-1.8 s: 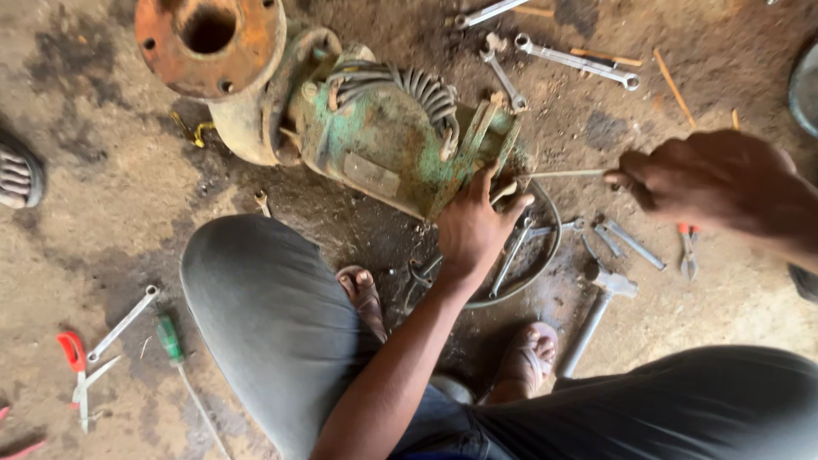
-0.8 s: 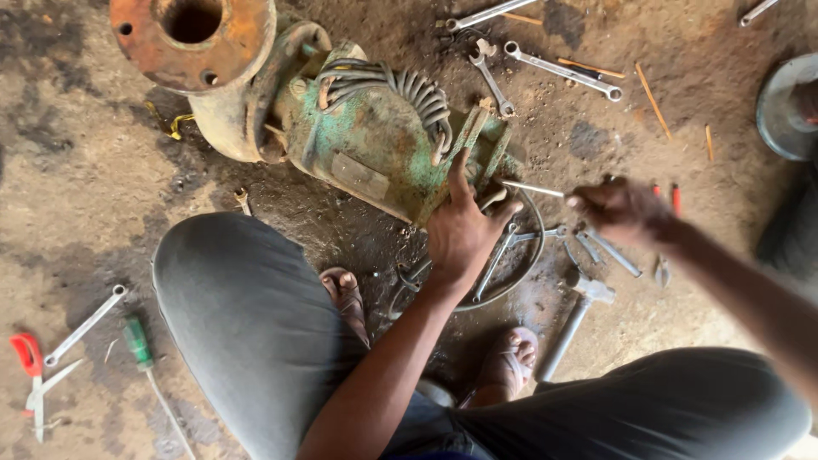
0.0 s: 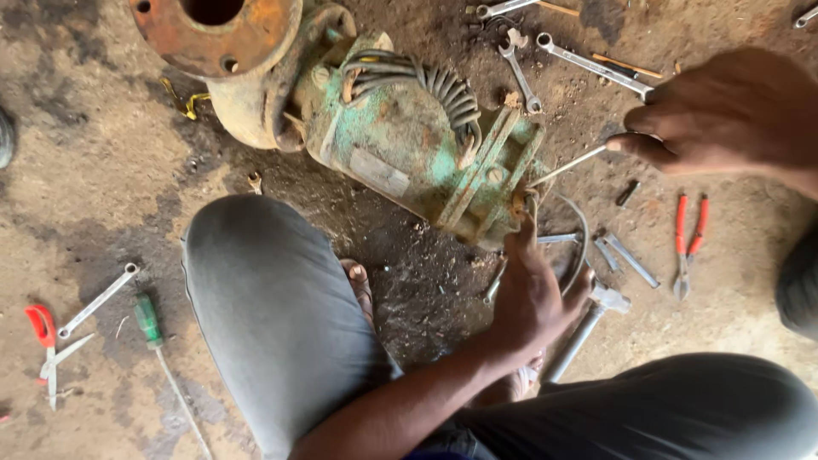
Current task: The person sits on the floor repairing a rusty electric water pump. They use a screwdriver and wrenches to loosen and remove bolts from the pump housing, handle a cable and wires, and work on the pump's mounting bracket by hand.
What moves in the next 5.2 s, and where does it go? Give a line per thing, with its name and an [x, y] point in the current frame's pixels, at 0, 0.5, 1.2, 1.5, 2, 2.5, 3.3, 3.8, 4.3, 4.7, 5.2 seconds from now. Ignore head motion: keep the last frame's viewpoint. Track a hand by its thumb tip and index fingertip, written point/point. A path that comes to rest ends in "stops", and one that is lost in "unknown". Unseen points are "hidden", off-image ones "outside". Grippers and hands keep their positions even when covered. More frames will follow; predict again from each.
green-handled screwdriver: [601, 149] [594, 141] [592, 131] [601, 122] [593, 142] [598, 335] [529, 285] [498, 276] [482, 278] [477, 269] [487, 268]
grey power cable: [569, 275] [569, 278] [568, 281] [562, 288] [563, 296] [487, 317] [581, 256] [574, 273] [549, 319] stops
left hand: [586, 270]/[527, 215] [591, 281]/[527, 225] [589, 280]/[523, 222] [589, 278]/[528, 221] [594, 278]/[528, 214] [568, 206]/[528, 200] [616, 286]/[613, 228] [604, 281]/[613, 255] [450, 265]/[453, 251] [485, 301]/[469, 262] [486, 283]/[484, 274]
right hand: [632, 151]/[672, 149] [591, 156]/[650, 143] [587, 137]/[633, 121] [595, 142]/[647, 111] [598, 142]/[631, 146] [600, 345]/[582, 351] [520, 330]/[533, 284] [485, 294]/[508, 264] [477, 283]/[459, 289] [483, 274]/[457, 275] [487, 285]/[469, 277]

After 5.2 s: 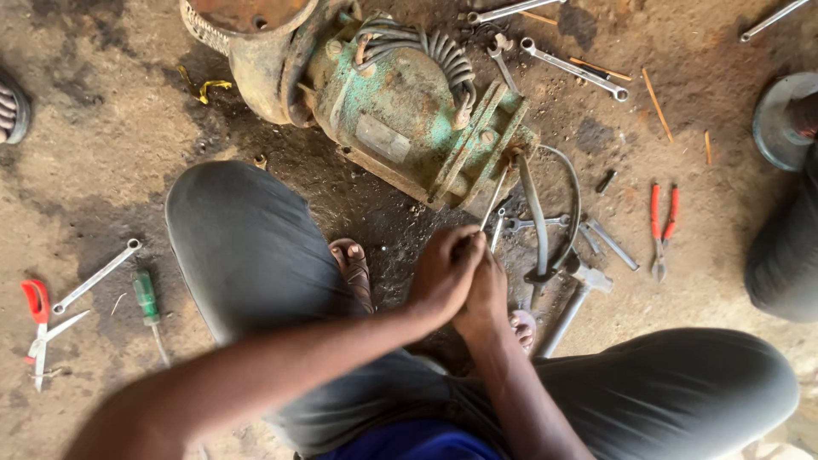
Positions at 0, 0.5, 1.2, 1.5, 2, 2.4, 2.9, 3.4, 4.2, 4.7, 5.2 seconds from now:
green-handled screwdriver: [481, 230] [482, 217] [480, 212] [490, 226] [490, 198] [491, 232] [486, 213] [487, 209] [486, 205] [584, 244] [624, 84]
grey power cable: [543, 271] [543, 271] [543, 271] [543, 271] [543, 271] [543, 271] [543, 271] [543, 271] [543, 271] [528, 267] [600, 125]
left hand: [481, 235]/[478, 232] [494, 203]/[483, 225] [475, 223]/[462, 226] [497, 206]/[466, 201] [496, 193]/[485, 214] [493, 212]/[486, 261] [494, 200]/[481, 241] [491, 203]/[479, 228] [490, 198]/[473, 240] [536, 214]/[499, 233] [561, 140]/[531, 106]
right hand: [481, 249]/[464, 245] [480, 223]/[461, 235] [463, 241]/[449, 247] [496, 223]/[475, 245] [484, 210]/[461, 216] [494, 240]/[475, 256] [487, 232]/[470, 230] [484, 230]/[466, 232] [474, 221]/[458, 217] [535, 260]/[551, 252] [600, 99]/[623, 91]

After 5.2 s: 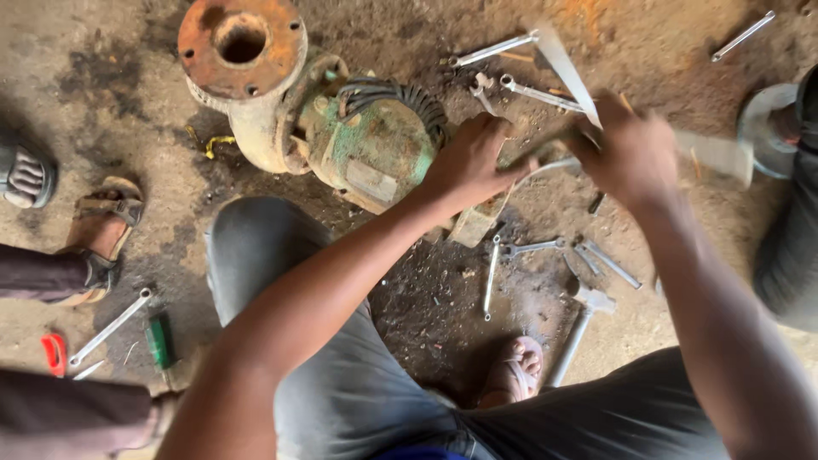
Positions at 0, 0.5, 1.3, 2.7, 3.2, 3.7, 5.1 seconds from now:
green-handled screwdriver: [593, 115] [593, 203] [561, 245] [551, 293] [536, 282] [561, 243] [548, 279]
grey power cable: [575, 153] [542, 50] [498, 64] [531, 72] [523, 82] [513, 89] [513, 87]
left hand: [538, 170]/[508, 141] [520, 108]/[489, 104] [498, 203]/[470, 174] [491, 200]/[487, 147] [497, 171]/[485, 168] [495, 175]/[488, 168] [498, 185]/[496, 184]
right hand: [572, 130]/[593, 121] [572, 218]/[592, 219] [562, 274]/[568, 246] [546, 295]/[540, 275] [548, 300]/[541, 278] [578, 265]/[569, 246] [549, 317]/[554, 286]

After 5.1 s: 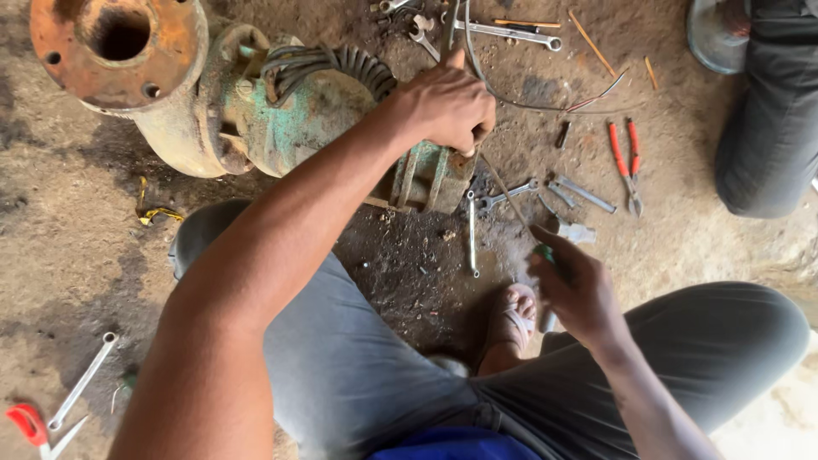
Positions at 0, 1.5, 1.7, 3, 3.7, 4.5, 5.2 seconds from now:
green-handled screwdriver: [527, 226] [491, 213] [501, 219] [548, 161] [489, 226] [503, 201] [493, 190]
grey power cable: [454, 26] [416, 33] [431, 28] [443, 46] [461, 33] [448, 46] [387, 38]
left hand: [458, 138]/[456, 138] [439, 158]/[425, 129] [454, 144]/[437, 133] [454, 108]/[449, 125] [458, 120]/[448, 126] [460, 98]/[452, 105] [443, 162]/[428, 134]
right hand: [534, 264]/[534, 231] [495, 237]/[491, 227] [509, 242]/[502, 224] [578, 170]/[566, 164] [493, 259]/[496, 239] [500, 216]/[516, 201] [497, 219]/[504, 225]

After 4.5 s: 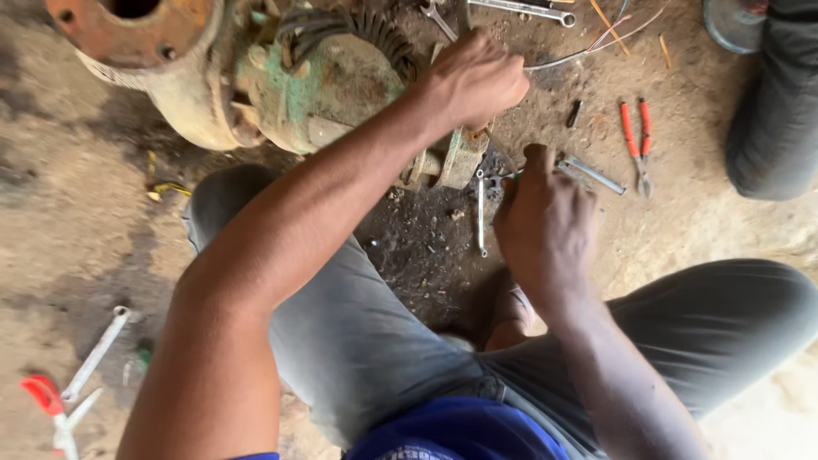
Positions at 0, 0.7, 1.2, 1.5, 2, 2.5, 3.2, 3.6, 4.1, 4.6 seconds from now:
green-handled screwdriver: [518, 172] [508, 162] [502, 173] [510, 194] [496, 187] [505, 190] [480, 201] [531, 232] [511, 201] [523, 179]
grey power cable: [464, 15] [403, 5] [415, 15] [418, 7] [420, 20] [429, 21] [423, 23] [410, 28] [399, 23] [402, 33]
left hand: [474, 71]/[466, 78] [456, 136]/[441, 107] [452, 106]/[442, 96] [454, 102]/[449, 101] [457, 103]/[445, 100] [463, 107]/[459, 97] [465, 112]/[465, 114] [458, 100]/[452, 106] [463, 109]/[456, 110] [459, 120]/[451, 113]
right hand: [515, 187]/[530, 173] [511, 191]/[518, 197] [493, 203]/[512, 179] [504, 178]/[479, 196] [487, 197]/[479, 207] [497, 209]/[488, 221] [475, 227]/[481, 225] [522, 256]/[523, 249] [514, 209]/[495, 205] [529, 206]/[516, 172]

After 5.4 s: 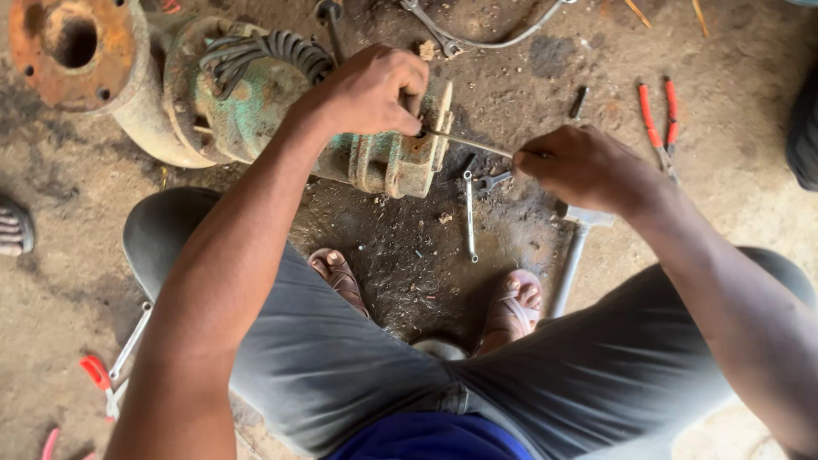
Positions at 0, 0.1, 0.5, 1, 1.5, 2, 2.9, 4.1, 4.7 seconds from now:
green-handled screwdriver: [514, 156] [497, 151] [491, 179] [490, 149] [465, 178] [490, 154] [497, 220] [487, 161] [483, 144]
rusty green water pump: [235, 102] [239, 105] [238, 103] [239, 103] [240, 105] [244, 108] [241, 103] [257, 106] [249, 114]
grey power cable: [334, 26] [333, 27] [336, 27] [339, 24] [357, 29] [357, 26] [404, 15] [495, 6] [467, 92]
left hand: [407, 127]/[394, 122] [407, 127]/[392, 122] [416, 131]/[402, 126] [417, 118]/[401, 115] [438, 114]/[426, 107] [430, 117]/[431, 116] [447, 128]/[433, 93] [541, 45]/[533, 53] [483, 32]/[478, 23]
right hand: [514, 159]/[516, 174] [538, 184]/[534, 182] [489, 180]/[480, 165] [516, 174]/[520, 163] [473, 210]/[476, 159] [511, 167]/[489, 136] [509, 253]/[499, 203] [504, 191]/[487, 154] [504, 165]/[499, 130]

